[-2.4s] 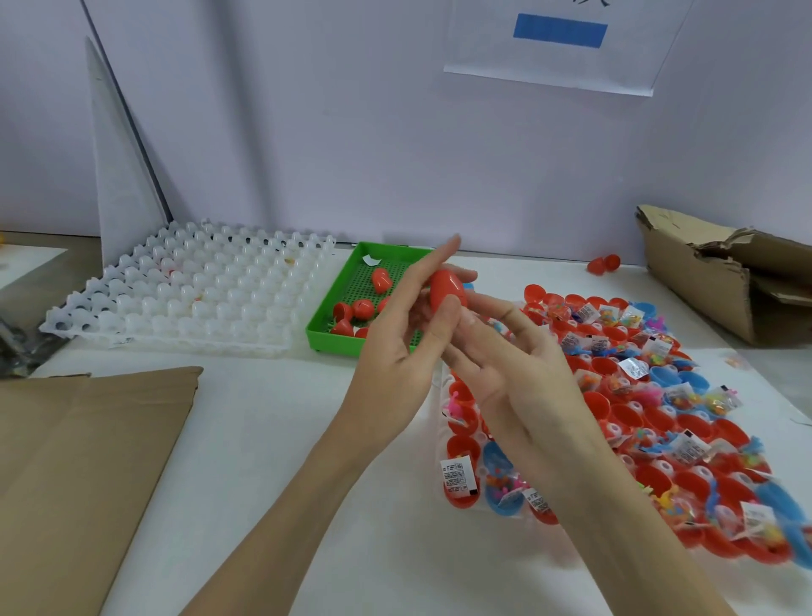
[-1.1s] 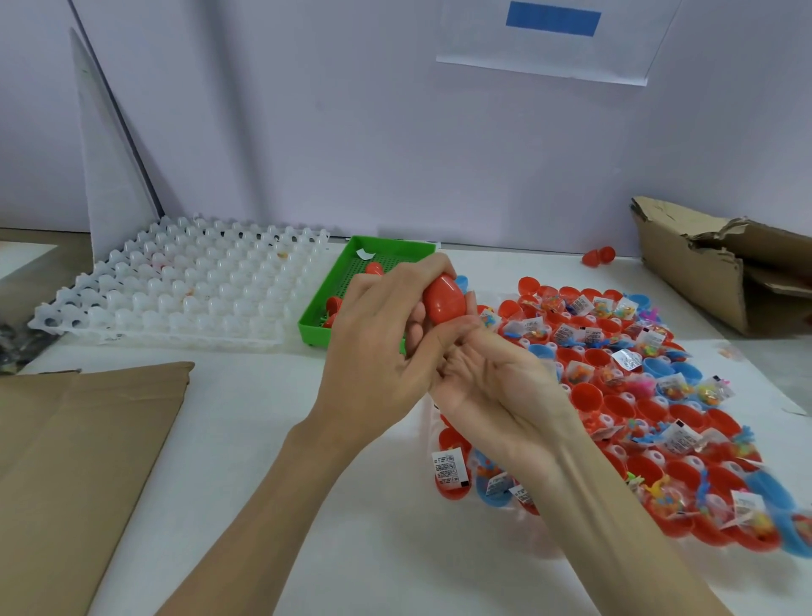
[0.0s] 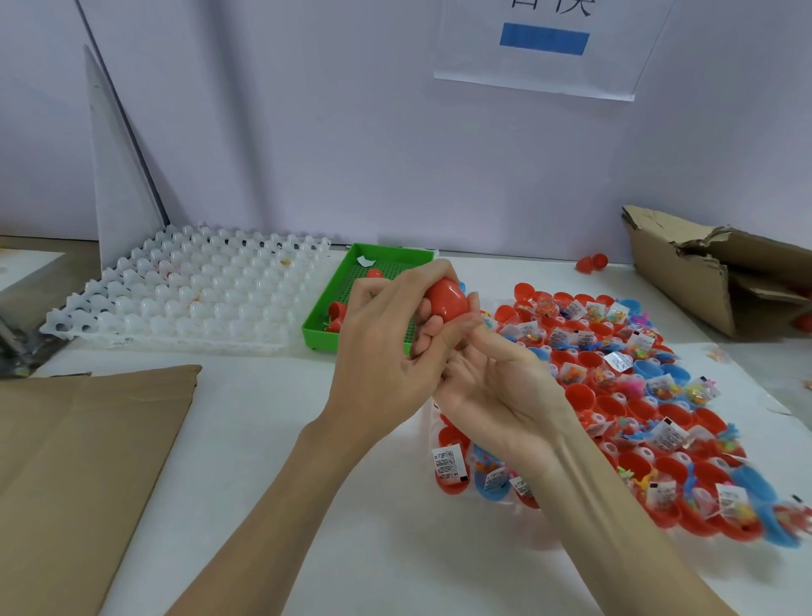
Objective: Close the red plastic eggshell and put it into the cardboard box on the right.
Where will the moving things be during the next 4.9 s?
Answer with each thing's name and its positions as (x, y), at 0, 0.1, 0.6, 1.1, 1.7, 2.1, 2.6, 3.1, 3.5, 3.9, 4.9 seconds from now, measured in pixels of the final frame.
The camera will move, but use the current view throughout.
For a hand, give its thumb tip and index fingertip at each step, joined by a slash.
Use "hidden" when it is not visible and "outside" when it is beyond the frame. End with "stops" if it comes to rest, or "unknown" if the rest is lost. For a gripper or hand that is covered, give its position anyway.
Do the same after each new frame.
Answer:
red plastic eggshell: (447, 301) (445, 299) (455, 293) (455, 304) (448, 301) (450, 302) (442, 302) (451, 306) (451, 305) (694, 172) hidden
left hand: (468, 308)/(448, 279) (457, 303)/(451, 273) (462, 313)/(458, 263) (470, 322)/(461, 279) (453, 319)/(460, 284) (458, 313)/(464, 286) (448, 308)/(458, 287) (458, 326)/(460, 288) (462, 321)/(456, 269) (425, 307)/(430, 289) (442, 349)/(438, 357)
right hand: (454, 311)/(437, 300) (454, 303)/(425, 296) (468, 292)/(423, 296) (464, 298)/(428, 295) (460, 297)/(426, 296) (463, 299)/(428, 301) (452, 308)/(412, 305) (466, 289)/(425, 295) (470, 284)/(426, 297) (672, 185)/(635, 180) (534, 280)/(524, 275)

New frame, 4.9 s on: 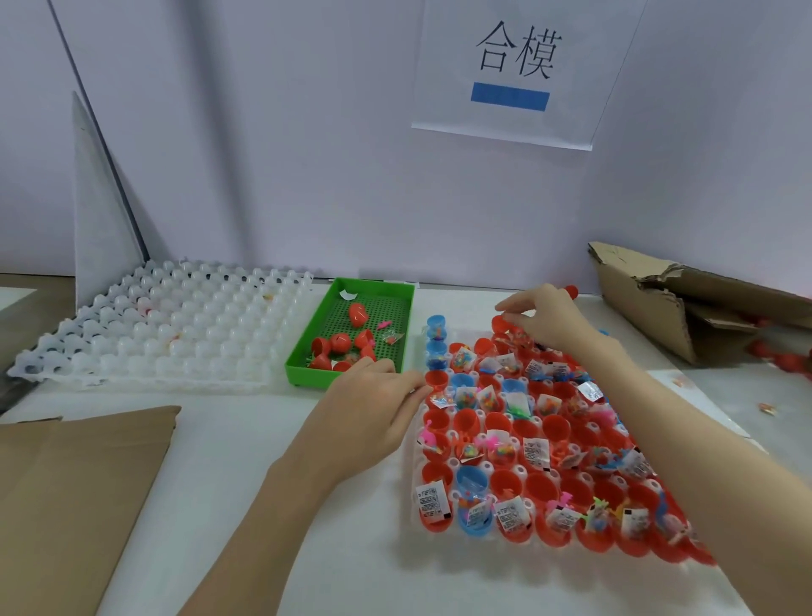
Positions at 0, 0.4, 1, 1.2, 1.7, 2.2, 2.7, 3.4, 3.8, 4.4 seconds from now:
red plastic eggshell: (502, 328) (490, 310) (437, 349) (437, 348) (439, 344) (438, 344) (435, 337) (437, 346) (437, 343) (428, 355)
left hand: (424, 385)/(420, 392) (416, 365)/(416, 355) (427, 356)/(421, 352) (426, 352)/(427, 347) (429, 349)/(425, 336) (427, 348)/(427, 337) (426, 347)/(420, 341) (427, 347)/(428, 339) (427, 345)/(432, 337) (423, 358)/(421, 351)
right hand: (510, 313)/(500, 309) (501, 290)/(495, 289) (458, 338)/(445, 330) (454, 341)/(450, 326) (441, 350)/(441, 319) (443, 349)/(443, 319) (454, 334)/(443, 313) (453, 349)/(437, 319) (452, 343)/(436, 317) (439, 362)/(420, 332)

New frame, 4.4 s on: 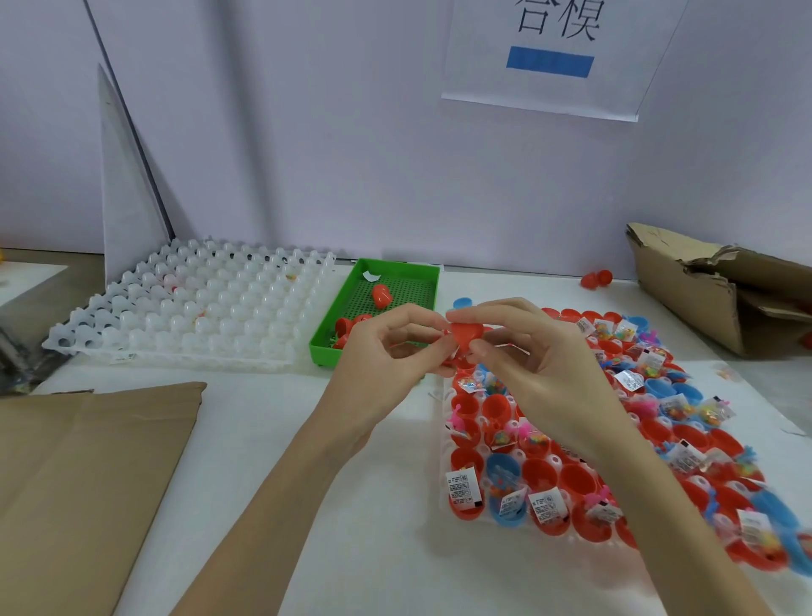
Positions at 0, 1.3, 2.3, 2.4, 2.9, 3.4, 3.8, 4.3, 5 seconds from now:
red plastic eggshell: (464, 334) (462, 328) (467, 316) (464, 315) (484, 320) (484, 323) (486, 328) (487, 323) (476, 328)
left hand: (454, 339)/(452, 332) (453, 332)/(445, 306) (454, 328)/(452, 303) (455, 328)/(450, 302) (469, 333)/(467, 311) (472, 334)/(468, 317) (478, 343)/(470, 328) (475, 322)/(468, 318) (478, 347)/(464, 332)
right hand: (472, 344)/(453, 312) (470, 343)/(469, 312) (479, 323)/(472, 280) (477, 325)/(470, 281) (466, 337)/(480, 298) (469, 341)/(473, 303) (472, 341)/(473, 313) (461, 336)/(473, 302) (465, 350)/(469, 299)

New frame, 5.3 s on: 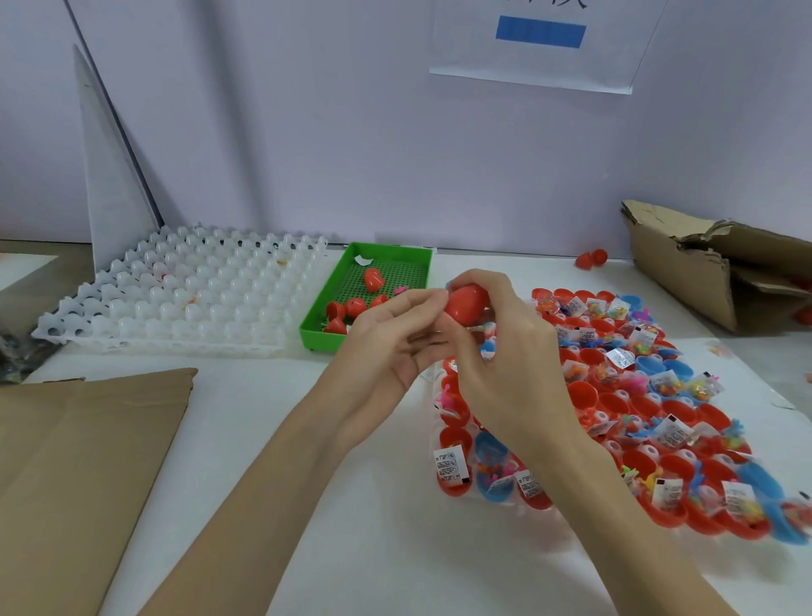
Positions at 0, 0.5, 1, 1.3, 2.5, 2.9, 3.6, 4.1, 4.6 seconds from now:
red plastic eggshell: (466, 305) (466, 312) (472, 313) (454, 299) (467, 312) (536, 257) hidden hidden hidden
red plastic eggshell: hidden hidden hidden hidden hidden (552, 293) (552, 293) (551, 287) (494, 310)
left hand: (442, 296)/(461, 301) (451, 315)/(460, 300) (457, 310)/(462, 304) (434, 288)/(467, 297) (460, 302)/(464, 322) (394, 262)/(439, 293) (375, 268)/(424, 314) (411, 288)/(438, 327) (498, 354)/(492, 305)
right hand: (441, 319)/(452, 285) (447, 324)/(450, 283) (449, 324)/(448, 294) (427, 321)/(451, 268) (445, 327)/(448, 297) (516, 252)/(513, 247) (560, 270)/(546, 269) (554, 273)/(553, 273) (506, 297)/(498, 305)

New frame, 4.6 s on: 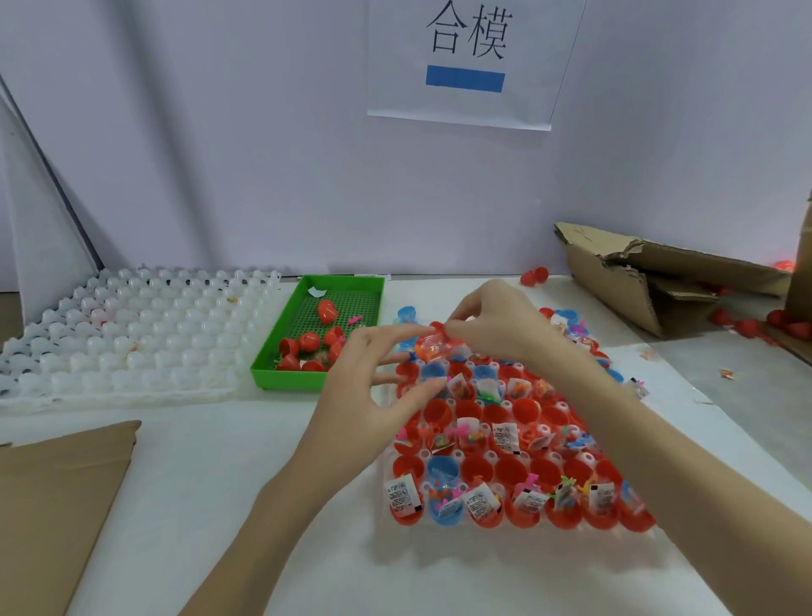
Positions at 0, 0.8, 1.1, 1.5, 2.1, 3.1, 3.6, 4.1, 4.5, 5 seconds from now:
red plastic eggshell: (433, 340) (401, 359) (413, 364) (410, 376) (402, 382) (396, 386) (397, 386) (401, 383) (413, 366) (411, 340)
small white paper slip: hidden hidden (492, 327) (448, 295) (420, 350) (410, 384) (411, 373) (416, 368) (420, 364) hidden
left hand: (441, 381)/(432, 334) (412, 357)/(394, 358) (436, 379)/(418, 372) (438, 380)/(421, 358) (431, 382)/(411, 323) (420, 393)/(418, 318) (427, 390)/(415, 336) (419, 382)/(404, 364) (425, 372)/(414, 357) (391, 347)/(398, 329)
right hand: (451, 323)/(444, 330) (490, 332)/(491, 330) (489, 321)/(497, 315) (444, 296)/(447, 293) (422, 348)/(421, 349) (412, 362)/(405, 371) (420, 366)/(407, 368) (412, 360)/(429, 345) (433, 348)/(425, 342) (413, 347)/(426, 319)

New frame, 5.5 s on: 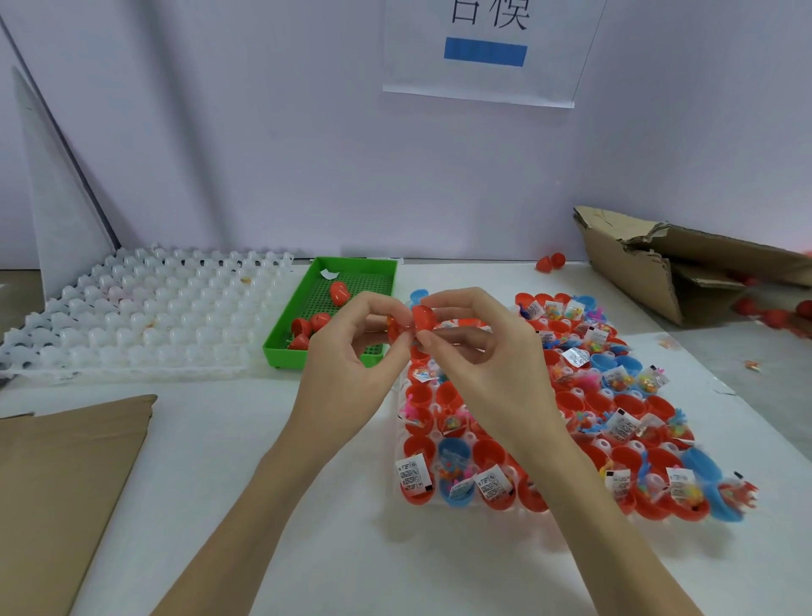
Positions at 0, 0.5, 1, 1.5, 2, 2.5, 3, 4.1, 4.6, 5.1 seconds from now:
red plastic eggshell: (415, 324) (420, 317) (413, 322) (418, 317) (420, 315) (431, 325) (427, 325) (416, 321) (413, 322) (412, 312)
left hand: (411, 336)/(413, 322) (413, 328)/(411, 307) (407, 323)/(394, 309) (417, 331)/(416, 290) (415, 322)/(415, 294) (416, 318)/(438, 321) (413, 320)/(435, 320) (425, 340)/(414, 293) (413, 335)/(414, 293) (429, 327)/(407, 257)
right hand: (420, 335)/(424, 302) (423, 327)/(431, 295) (419, 327)/(418, 304) (436, 319)/(431, 300) (443, 322)/(428, 289) (418, 341)/(428, 293) (408, 345)/(420, 290) (433, 319)/(419, 306) (431, 323)/(412, 307) (419, 327)/(384, 314)

